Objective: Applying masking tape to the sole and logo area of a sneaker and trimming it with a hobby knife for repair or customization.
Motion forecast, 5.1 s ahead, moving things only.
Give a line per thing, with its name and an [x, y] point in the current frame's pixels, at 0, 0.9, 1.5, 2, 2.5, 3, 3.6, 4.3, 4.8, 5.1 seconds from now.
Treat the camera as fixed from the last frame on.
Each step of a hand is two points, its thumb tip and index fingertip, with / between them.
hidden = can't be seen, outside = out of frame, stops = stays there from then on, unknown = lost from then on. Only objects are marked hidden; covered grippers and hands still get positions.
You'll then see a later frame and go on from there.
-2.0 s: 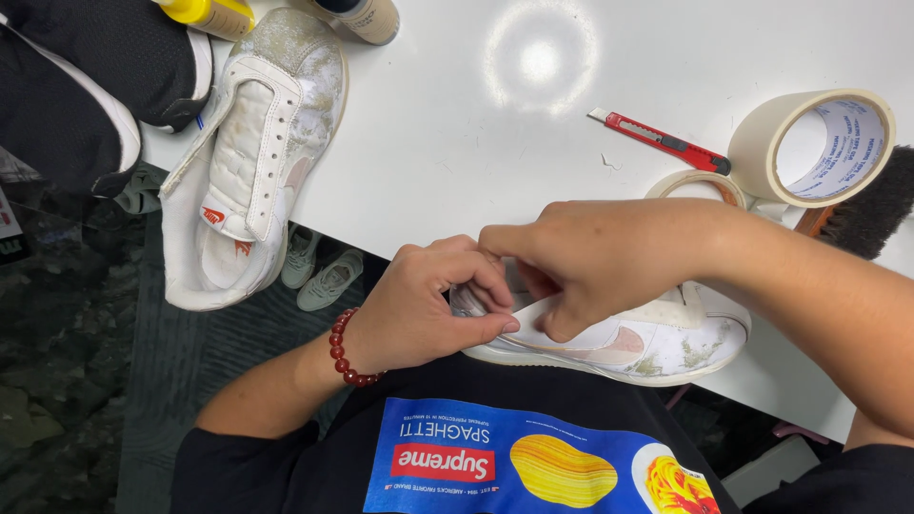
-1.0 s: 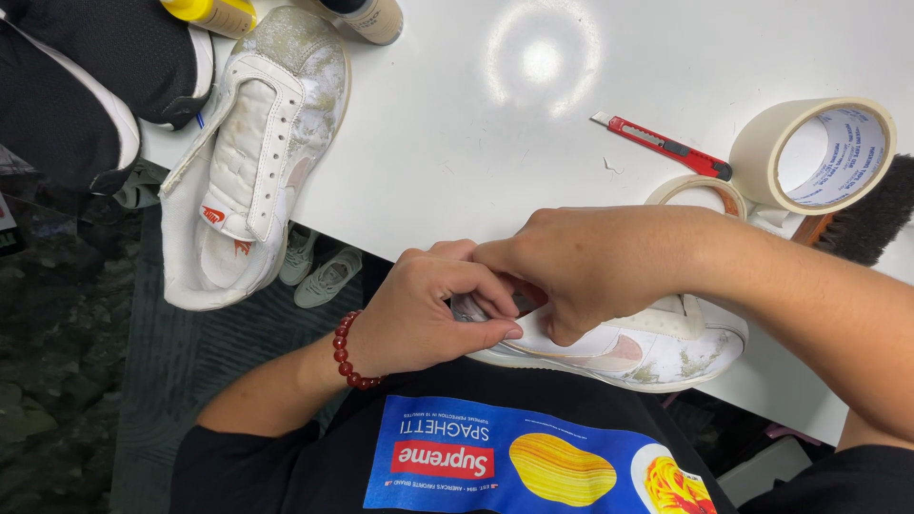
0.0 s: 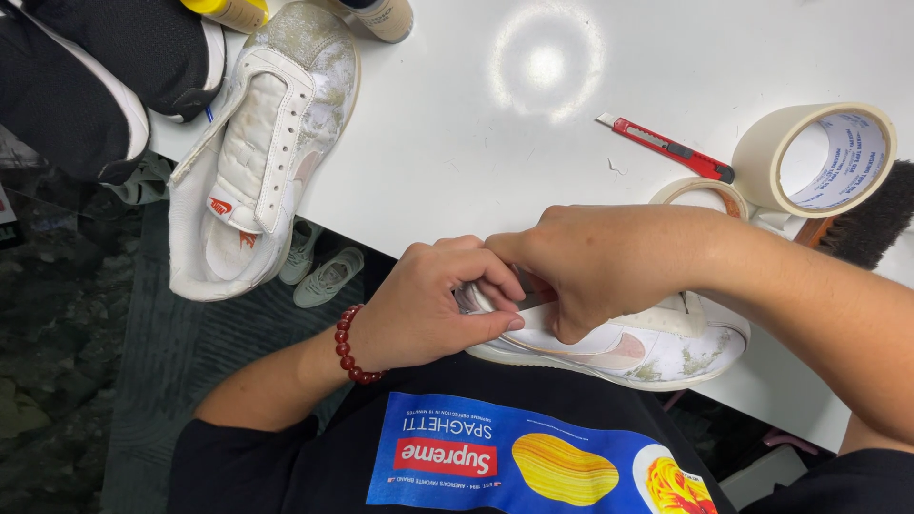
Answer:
white sneaker with pink swoosh and masking tape: [607, 340] [607, 344] [609, 359] [598, 347] [598, 362] [592, 348] [590, 366] [583, 356] [581, 356] [575, 352]
left hand: [515, 323]/[513, 301] [520, 323]/[519, 300] [515, 322]/[512, 297] [509, 319]/[512, 300] [509, 327]/[510, 305] [504, 330]/[510, 307] [507, 318]/[508, 301] [497, 309]/[509, 286] stops
right hand: [555, 340]/[502, 293] [558, 338]/[521, 295] [547, 346]/[513, 287] [553, 339]/[508, 278] [539, 352]/[504, 269] [544, 328]/[483, 256] [538, 344]/[457, 232] [537, 344]/[455, 233] [529, 343]/[459, 217] [532, 334]/[449, 215]

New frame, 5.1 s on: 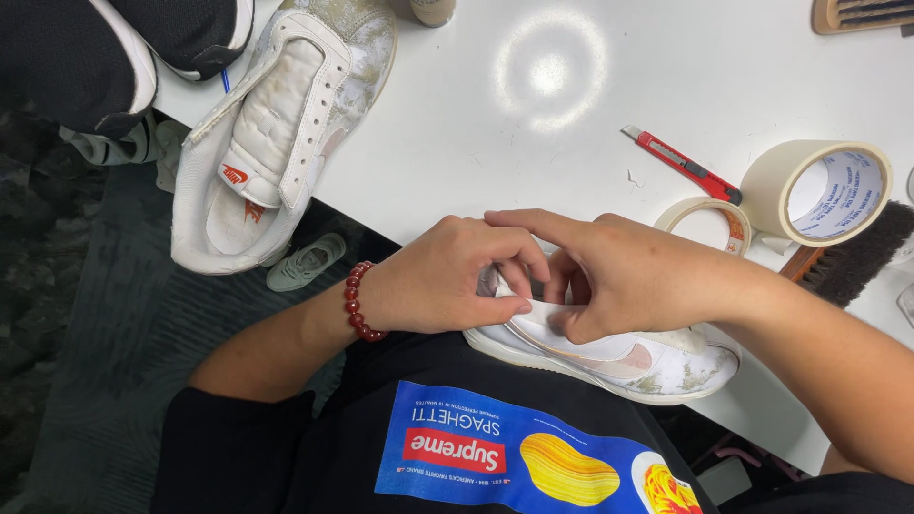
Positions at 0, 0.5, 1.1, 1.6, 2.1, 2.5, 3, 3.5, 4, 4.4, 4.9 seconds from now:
white sneaker with pink swoosh and masking tape: [600, 351] [595, 365] [589, 349] [588, 359] [583, 348] [582, 354] [577, 350] [576, 354] [573, 351] [570, 339] [571, 348]
left hand: [521, 307]/[534, 282] [523, 309]/[523, 289] [526, 300]/[519, 279] [505, 317]/[513, 283] [507, 304]/[519, 279] [515, 295]/[517, 274] [515, 287]/[517, 268] [509, 280]/[508, 278] [506, 273]/[508, 262] [509, 278]/[510, 259] [503, 295]/[508, 275]
right hand: [558, 330]/[484, 203] [546, 336]/[490, 192] [545, 320]/[492, 199] [550, 330]/[492, 199] [553, 320]/[493, 201] [534, 334]/[488, 211] [547, 316]/[501, 202] [551, 323]/[497, 207] [531, 318]/[487, 199] [536, 304]/[499, 217] [531, 319]/[489, 210]

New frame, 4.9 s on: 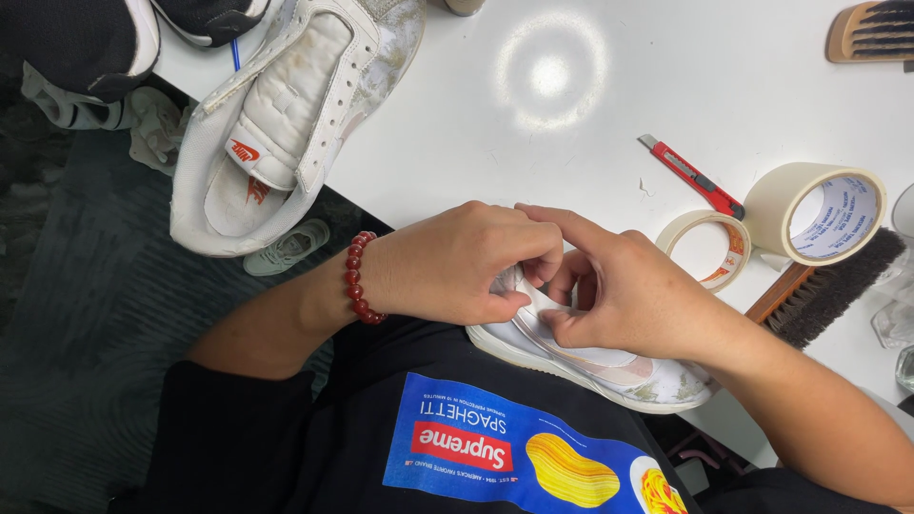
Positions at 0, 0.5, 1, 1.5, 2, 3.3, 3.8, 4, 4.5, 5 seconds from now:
white sneaker with pink swoosh and masking tape: [588, 357] [583, 363] [571, 342] [590, 335] [587, 328] [589, 331] [589, 331] [588, 331] [594, 333] [606, 333]
left hand: [523, 298]/[532, 278] [519, 304]/[524, 286] [528, 307]/[521, 305] [529, 311]/[517, 309] [520, 307]/[514, 300] [530, 319]/[520, 309] [508, 299]/[534, 292] [517, 317]/[518, 305] [548, 309]/[549, 308] [553, 304]/[553, 302]
right hand: [548, 324]/[511, 208] [540, 324]/[519, 196] [577, 321]/[568, 310] [619, 330]/[597, 313] [615, 346]/[591, 314] [611, 340]/[596, 321] [610, 346]/[595, 327] [607, 348]/[594, 327] [614, 331]/[592, 300] [614, 325]/[588, 278]

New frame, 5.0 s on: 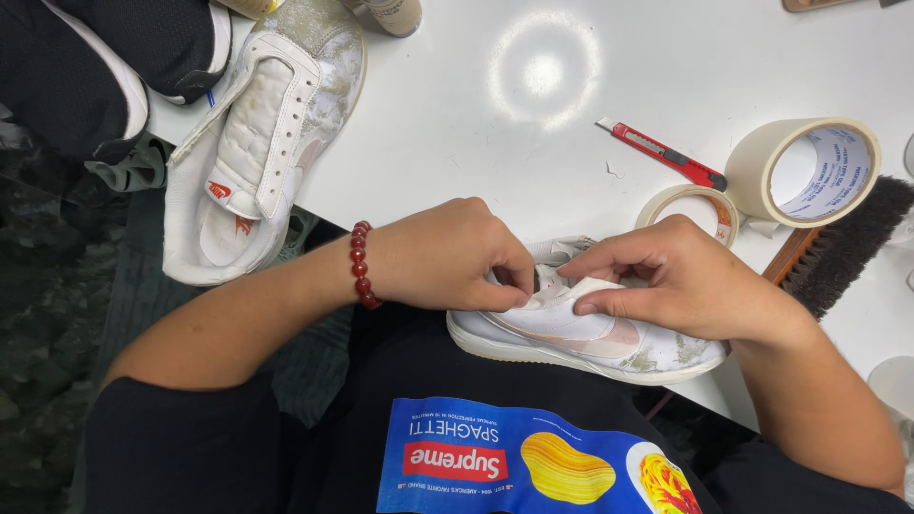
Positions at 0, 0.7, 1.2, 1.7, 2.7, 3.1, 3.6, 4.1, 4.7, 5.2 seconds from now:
white sneaker with pink swoosh and masking tape: [577, 323] [579, 325] [561, 325] [566, 323] [545, 310] [547, 310] [565, 309] [571, 311] stops
left hand: [515, 302]/[520, 300] [530, 312]/[546, 301] [529, 311]/[537, 303] [529, 315]/[528, 308] [522, 315]/[526, 309] [515, 331]/[524, 318] [499, 323]/[526, 301] [510, 309]/[513, 303] [534, 305]/[534, 298] [543, 307]/[539, 302]
right hand: [587, 313]/[558, 271] [591, 315]/[565, 275] [583, 325]/[556, 297] [597, 319]/[575, 293] [580, 319]/[563, 299] [571, 317]/[567, 301] [589, 340]/[588, 279] [589, 329]/[590, 261] [590, 325]/[591, 261] [592, 327]/[594, 267]

